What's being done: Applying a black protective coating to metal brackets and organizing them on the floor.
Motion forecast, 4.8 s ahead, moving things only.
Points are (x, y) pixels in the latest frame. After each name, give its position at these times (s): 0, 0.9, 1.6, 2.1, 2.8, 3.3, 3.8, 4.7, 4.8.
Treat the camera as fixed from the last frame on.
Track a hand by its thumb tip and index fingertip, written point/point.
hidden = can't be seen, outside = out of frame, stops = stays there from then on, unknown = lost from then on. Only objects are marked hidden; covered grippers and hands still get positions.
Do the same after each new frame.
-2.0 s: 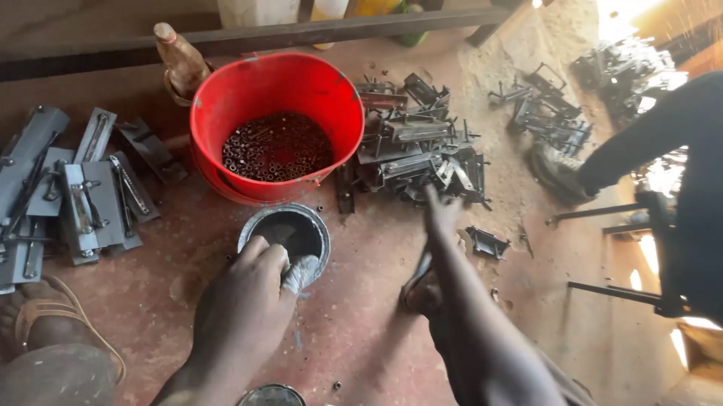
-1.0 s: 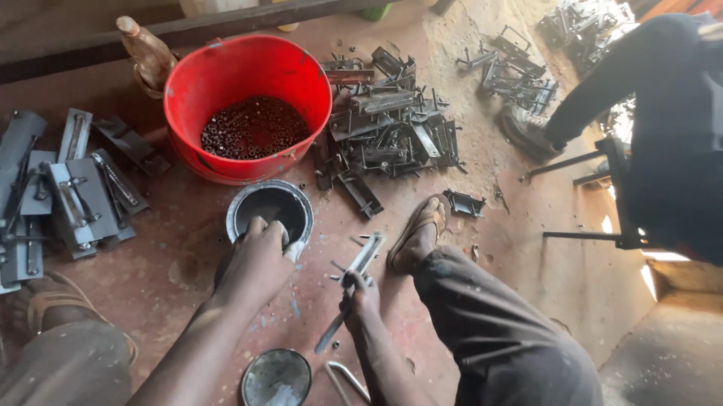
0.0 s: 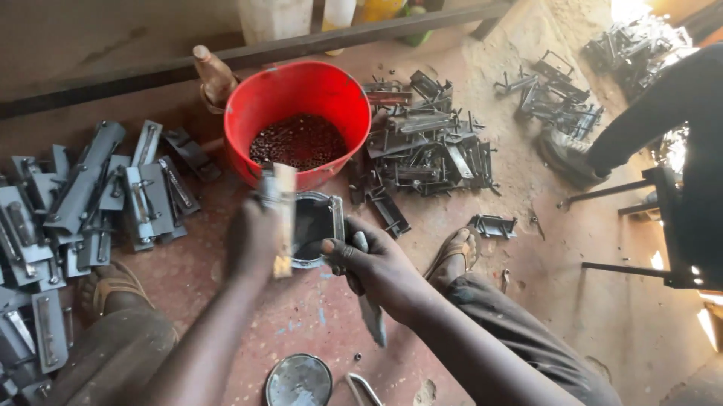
flat paint brush: (369, 299) (341, 268) (389, 239) (420, 266) (350, 238) (310, 218) (320, 212) (370, 173) (379, 173)
metal angle bracket with holes: (281, 220) (336, 223) (302, 227) (338, 230) (243, 175) (216, 161) (225, 159) (342, 188) (339, 188)
square metal U-bolt: (336, 220) (350, 317) stops
square metal U-bolt: hidden hidden (382, 261) (297, 331) stops
left hand: (269, 204)/(276, 219) (336, 238)/(334, 238) (302, 216)/(299, 211) (332, 206)/(337, 220) (222, 178)/(228, 170) (181, 170)/(190, 158) (205, 170)/(204, 155) (315, 200)/(318, 188) (312, 199)/(316, 188)
right hand: (319, 239)/(327, 245) (341, 252)/(353, 240) (382, 254)/(392, 244) (369, 200)/(383, 212) (342, 212)/(346, 231) (317, 222)/(310, 210) (330, 216)/(325, 203) (418, 151)/(404, 167) (426, 151)/(416, 168)

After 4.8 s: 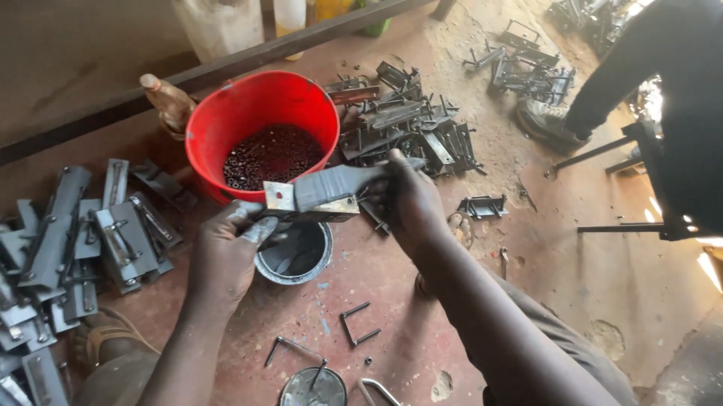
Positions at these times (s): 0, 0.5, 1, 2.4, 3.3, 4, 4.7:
flat paint brush: (350, 180) (324, 171) (385, 156) (383, 155) (332, 175) (306, 187) (293, 190)
metal angle bracket with holes: (311, 203) (303, 208) (272, 186) (265, 184) (297, 199) (280, 210) (276, 209)
left hand: (285, 219)/(287, 207) (273, 219)/(274, 209) (240, 207)/(238, 196) (223, 205)/(224, 194) (266, 212)/(268, 203) (233, 217)/(243, 194) (227, 206)/(230, 201)
right hand: (393, 150)/(386, 169) (370, 136)/(360, 156) (420, 125)/(412, 145) (414, 116)/(404, 140) (364, 139)/(366, 157) (334, 163)/(335, 176) (319, 164)/(320, 178)

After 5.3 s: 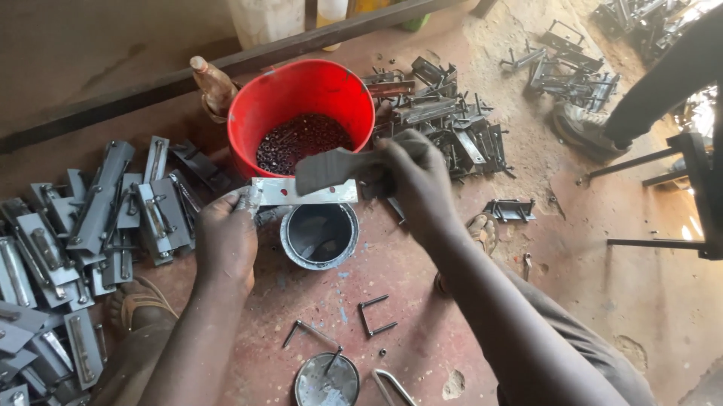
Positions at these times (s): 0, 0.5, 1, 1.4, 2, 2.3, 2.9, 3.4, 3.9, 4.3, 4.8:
flat paint brush: (352, 164) (382, 148) (340, 162) (399, 166) (346, 168) (399, 188) (390, 178) (354, 191) (323, 233) (350, 212) (390, 180)
metal angle bracket with holes: (303, 193) (285, 180) (313, 192) (285, 185) (341, 229) (308, 187) (269, 237) (242, 239) (282, 229) (342, 229) (297, 210)
left hand: (263, 187)/(264, 184) (230, 184)/(232, 177) (274, 187)/(280, 182) (245, 195)/(252, 183) (305, 227)/(318, 217) (261, 200)/(267, 186) (249, 245)/(254, 239) (215, 238)/(216, 227) (261, 236)/(265, 230) (289, 230)/(291, 227) (253, 209)/(260, 206)
right hand: (372, 141)/(371, 157) (416, 130)/(413, 142) (371, 141)/(371, 154) (411, 147)/(411, 157) (365, 132)/(357, 151) (421, 165)/(420, 172) (403, 158)/(403, 166) (368, 168)/(370, 176) (303, 243)/(301, 228) (308, 249)/(314, 247) (426, 108)/(393, 131)

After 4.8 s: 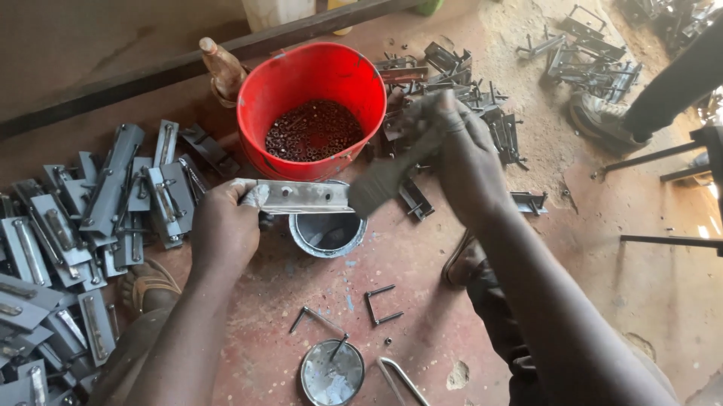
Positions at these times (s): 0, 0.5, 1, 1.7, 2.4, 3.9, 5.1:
flat paint brush: (401, 167) (339, 166) (335, 170) (399, 149) (352, 165) (364, 201) (360, 191)
metal angle bracket with holes: (305, 196) (319, 184) (327, 201) (296, 172) (313, 186) (272, 197) (345, 199)
left hand: (261, 194)/(268, 192) (262, 173)/(272, 173) (276, 187)/(289, 189) (237, 169)/(244, 170) (264, 174)/(272, 174) (239, 213)/(247, 205) (300, 208)/(313, 200)
right hand: (441, 92)/(406, 116) (362, 149)/(368, 152) (355, 147)/(358, 153) (422, 130)/(422, 138) (373, 147)/(377, 156) (379, 189)/(375, 189) (393, 145)/(391, 159)

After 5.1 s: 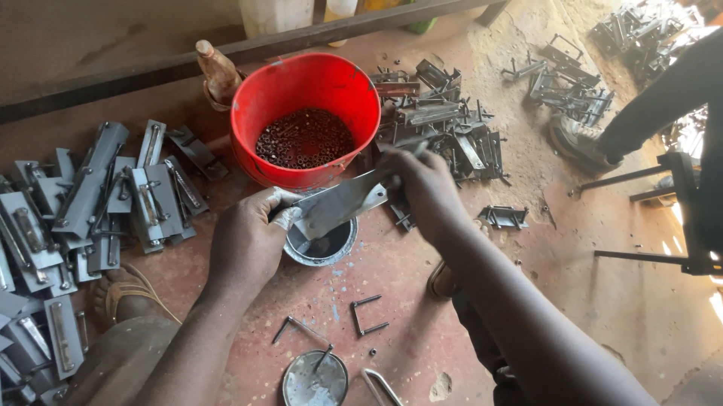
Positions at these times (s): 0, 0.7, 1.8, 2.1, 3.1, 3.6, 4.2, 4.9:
flat paint brush: (352, 196) (369, 187) (369, 160) (335, 176) (342, 165) (391, 145) (342, 195) (371, 155)
metal angle bracket with holes: (338, 204) (312, 207) (317, 197) (322, 199) (318, 201) (308, 195) (331, 209) (284, 205)
left hand: (293, 212)/(306, 204) (270, 202)/(280, 193) (263, 199)/(268, 192) (265, 198)/(273, 189) (268, 204)/(274, 196) (253, 198)/(262, 191) (296, 212)/(302, 207) (254, 215)/(259, 209)
right hand: (387, 152)/(384, 166) (397, 150)/(393, 159) (392, 138)/(389, 146) (362, 151)/(358, 161) (367, 144)/(356, 157) (413, 125)/(409, 134) (372, 161)/(370, 174) (366, 176)/(360, 181)

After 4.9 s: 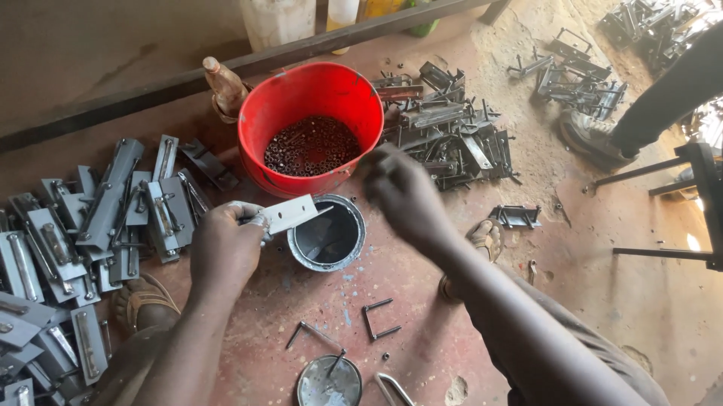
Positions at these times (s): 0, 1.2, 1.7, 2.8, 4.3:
flat paint brush: (373, 164) (362, 182) (360, 161) (362, 182) (389, 278)
metal angle bracket with holes: (291, 214) (324, 218) (328, 216) (294, 195) (308, 209)
left hand: (263, 225)/(267, 219) (291, 223)/(304, 221) (289, 213)/(299, 211) (251, 194)/(253, 188) (271, 204)/(276, 205)
right hand: (368, 184)/(362, 189) (346, 191)/(344, 185) (398, 119)/(398, 143) (375, 150)/(375, 166) (379, 262)/(395, 275)

